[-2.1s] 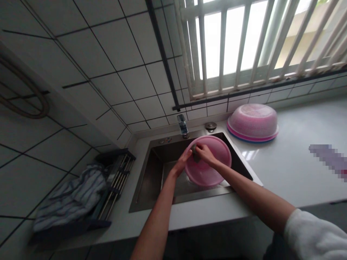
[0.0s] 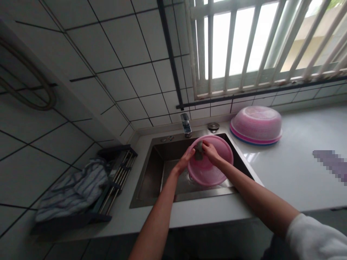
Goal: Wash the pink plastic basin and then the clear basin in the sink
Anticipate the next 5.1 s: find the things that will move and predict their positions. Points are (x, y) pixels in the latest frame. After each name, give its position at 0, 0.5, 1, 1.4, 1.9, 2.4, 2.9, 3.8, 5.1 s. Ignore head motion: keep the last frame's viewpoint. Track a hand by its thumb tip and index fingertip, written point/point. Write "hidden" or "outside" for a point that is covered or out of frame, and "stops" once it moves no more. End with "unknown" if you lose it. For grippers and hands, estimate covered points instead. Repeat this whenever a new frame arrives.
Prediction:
gray-green scrubbing cloth: (198, 151) (192, 163) (191, 161) (191, 165) (191, 164) (192, 161) (193, 159) (193, 164) (199, 151)
right hand: (198, 146)/(197, 147) (190, 160)/(191, 162) (192, 159)/(192, 160) (189, 162)/(191, 164) (189, 161)/(191, 163) (190, 157)/(191, 160) (191, 155)/(192, 157) (191, 161)/(193, 163) (197, 145)/(198, 149)

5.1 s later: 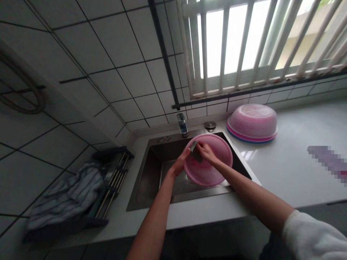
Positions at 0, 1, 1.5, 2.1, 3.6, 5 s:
gray-green scrubbing cloth: (196, 151) (191, 156) (198, 142) (191, 155) (190, 161) (191, 158)
left hand: (191, 148)/(197, 146) (187, 147)/(198, 151) (184, 144)/(195, 145) (187, 146)/(196, 151) (190, 150)/(193, 150) (191, 151)/(195, 147)
right hand: (194, 145)/(195, 149) (189, 153)/(189, 155) (201, 139)/(199, 138) (190, 153)/(191, 155) (188, 160)/(191, 163) (191, 159)/(192, 160)

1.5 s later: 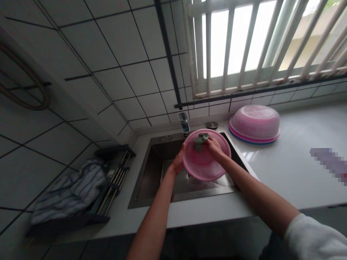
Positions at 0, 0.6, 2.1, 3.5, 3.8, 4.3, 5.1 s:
pink plastic basin: (207, 155) (209, 161) stops
gray-green scrubbing cloth: (200, 142) (192, 155) (191, 161) (193, 157) (192, 156) (190, 161) (191, 162)
left hand: (186, 144)/(197, 145) (189, 146)/(197, 150) (191, 149)/(194, 150) stops
right hand: (203, 139)/(201, 137) (192, 153)/(192, 154) (190, 160)/(192, 162) (193, 158)/(193, 160) (193, 157)/(194, 158) (191, 163)/(192, 163) (192, 162)/(192, 162)

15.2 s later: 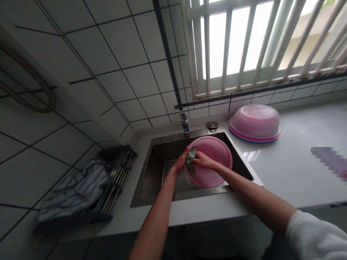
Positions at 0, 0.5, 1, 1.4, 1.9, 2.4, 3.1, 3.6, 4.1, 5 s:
gray-green scrubbing cloth: (190, 160) (190, 162) (197, 150) (198, 148) (199, 148) (195, 153) (192, 165) (190, 160) stops
left hand: (188, 148)/(197, 153) (190, 148)/(194, 148) (191, 148)/(197, 145) (191, 147)/(197, 145) (191, 147)/(196, 144) (190, 147)/(196, 146) (191, 148)/(196, 146) (189, 147)/(196, 150) (190, 148)/(193, 148) (189, 147)/(196, 148)
right hand: (191, 160)/(192, 161) (192, 165)/(189, 163) (198, 151)/(196, 151) (201, 149)/(197, 149) (201, 148)/(200, 149) (197, 153)/(195, 154) (194, 165)/(195, 167) (191, 159)/(192, 161) stops

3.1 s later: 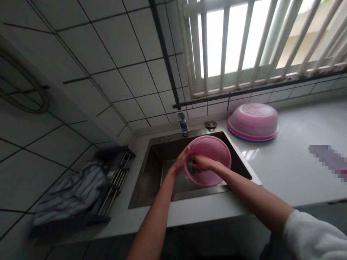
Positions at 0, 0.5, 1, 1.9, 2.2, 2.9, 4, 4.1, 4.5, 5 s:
gray-green scrubbing cloth: (191, 165) (189, 160) (190, 159) (189, 159) (193, 151) (191, 163) (189, 158) (192, 151) (192, 154) (194, 150)
right hand: (193, 165)/(194, 167) (189, 159)/(191, 161) (191, 158)/(191, 160) (190, 161)/(190, 161) (195, 148)/(194, 150) (192, 163)/(193, 163) (188, 157)/(191, 160) (193, 149)/(194, 151) (192, 150)/(193, 154) (194, 145)/(196, 150)

